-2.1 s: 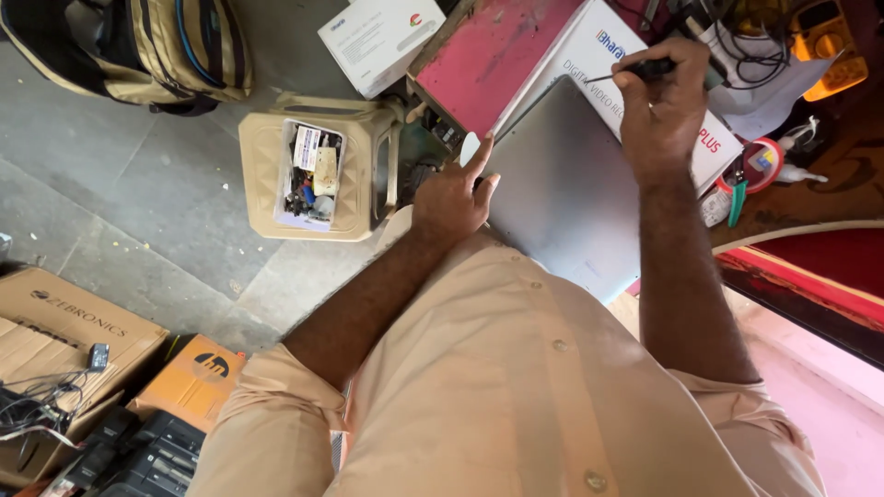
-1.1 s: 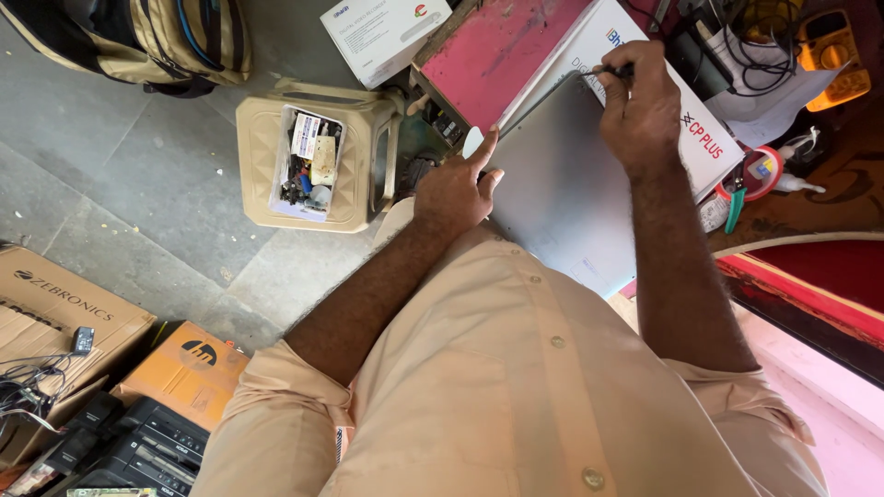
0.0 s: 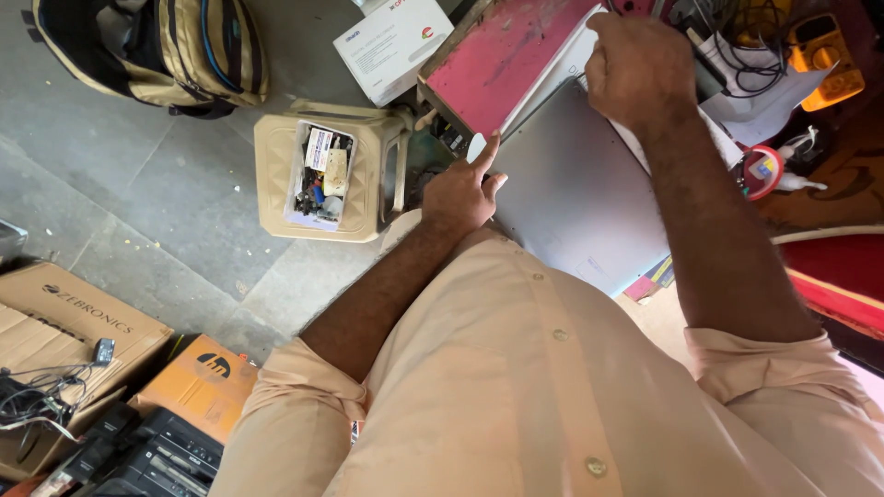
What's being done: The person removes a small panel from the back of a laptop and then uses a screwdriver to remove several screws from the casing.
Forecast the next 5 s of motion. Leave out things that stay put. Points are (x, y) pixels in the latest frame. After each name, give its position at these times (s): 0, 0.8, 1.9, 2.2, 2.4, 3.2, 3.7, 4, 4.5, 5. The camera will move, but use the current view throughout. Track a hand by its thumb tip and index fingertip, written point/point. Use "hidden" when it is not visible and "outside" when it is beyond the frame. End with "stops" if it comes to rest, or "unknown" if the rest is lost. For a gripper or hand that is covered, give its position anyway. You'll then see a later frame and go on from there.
silver laptop: (580, 189) (579, 190) (579, 189) (579, 190) (577, 194) (575, 190) (580, 194) (587, 199) (584, 208) (583, 190)
black-handled screwdriver: hidden hidden hidden hidden (599, 75) (591, 76) (693, 113) (692, 290) (634, 288) (642, 261)
left hand: (503, 181)/(494, 132) (503, 183)/(494, 132) (503, 182)/(494, 130) (503, 181)/(494, 131) (502, 184)/(494, 133) (504, 181)/(495, 129) (504, 183)/(499, 128) (501, 184)/(499, 131) (497, 183)/(483, 115) (490, 175)/(485, 118)
right hand: (598, 50)/(595, 33) (610, 48)/(603, 34) (611, 53)/(596, 33) (610, 55)/(599, 31) (607, 51)/(616, 16) (604, 58)/(596, 28) (672, 92)/(676, 97) (713, 261)/(704, 268) (619, 267)/(629, 271) (620, 245)/(633, 249)

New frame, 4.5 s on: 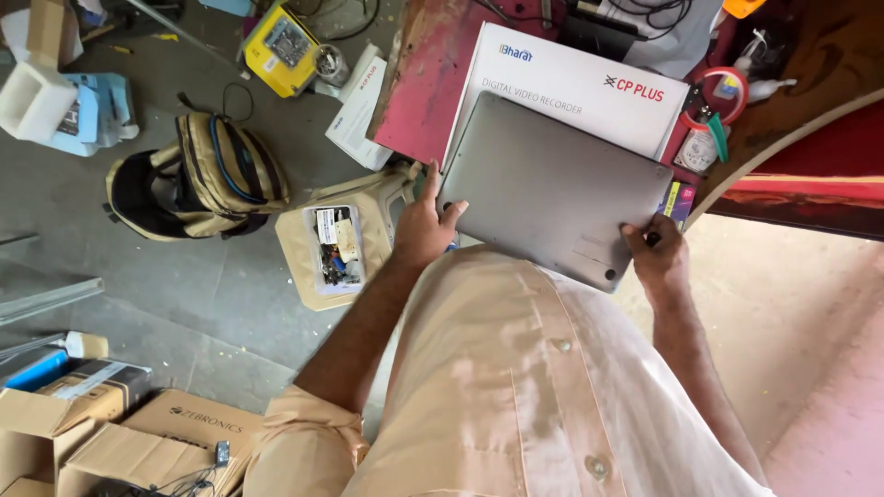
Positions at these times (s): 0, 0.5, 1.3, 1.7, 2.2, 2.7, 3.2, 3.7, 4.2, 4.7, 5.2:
silver laptop: (554, 191) (545, 175) (536, 174) stops
black-handled screwdriver: (652, 239) (643, 211) (624, 244) (675, 340) (664, 413) (662, 368) (672, 356) (658, 376) (644, 346) (528, 273) (411, 309)
left hand: (462, 207)/(427, 160) (454, 203)/(428, 162) (417, 150)/(410, 139) (435, 53)/(440, 49) (441, 57)/(443, 55) (424, 38)/(420, 20) (415, 60)/(420, 52) (425, 44)/(423, 39) (424, 19)/(424, 4) (406, 247)/(410, 243) (396, 276)/(408, 272)
right hand: (625, 226)/(640, 226) (614, 206)/(630, 204) (594, 235)/(609, 220) (649, 320)/(662, 318) (644, 392)/(657, 397) (643, 349)/(655, 350) (649, 337)/(662, 337) (638, 357)/(650, 358) (618, 333)/(629, 330) (490, 259)/(493, 247) (382, 309)/(373, 301)

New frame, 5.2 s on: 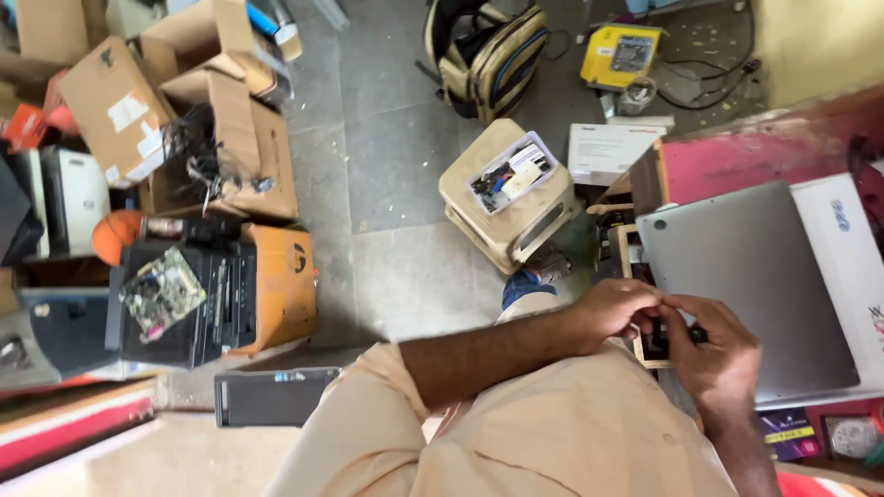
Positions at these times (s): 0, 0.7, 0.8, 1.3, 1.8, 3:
black-handled screwdriver: (695, 333) (811, 429) (831, 449) outside outside outside
left hand: (655, 297)/(662, 305) (755, 383)/(756, 389) (772, 397)/(772, 402) (779, 443)/(774, 448) (762, 454)/(746, 451) (779, 446)/(760, 448)
right hand: (667, 308)/(672, 296) (799, 410)/(811, 401) (820, 427)/(831, 418) (816, 476)/(832, 476) (798, 487)/(812, 486) (807, 472)/(814, 471)

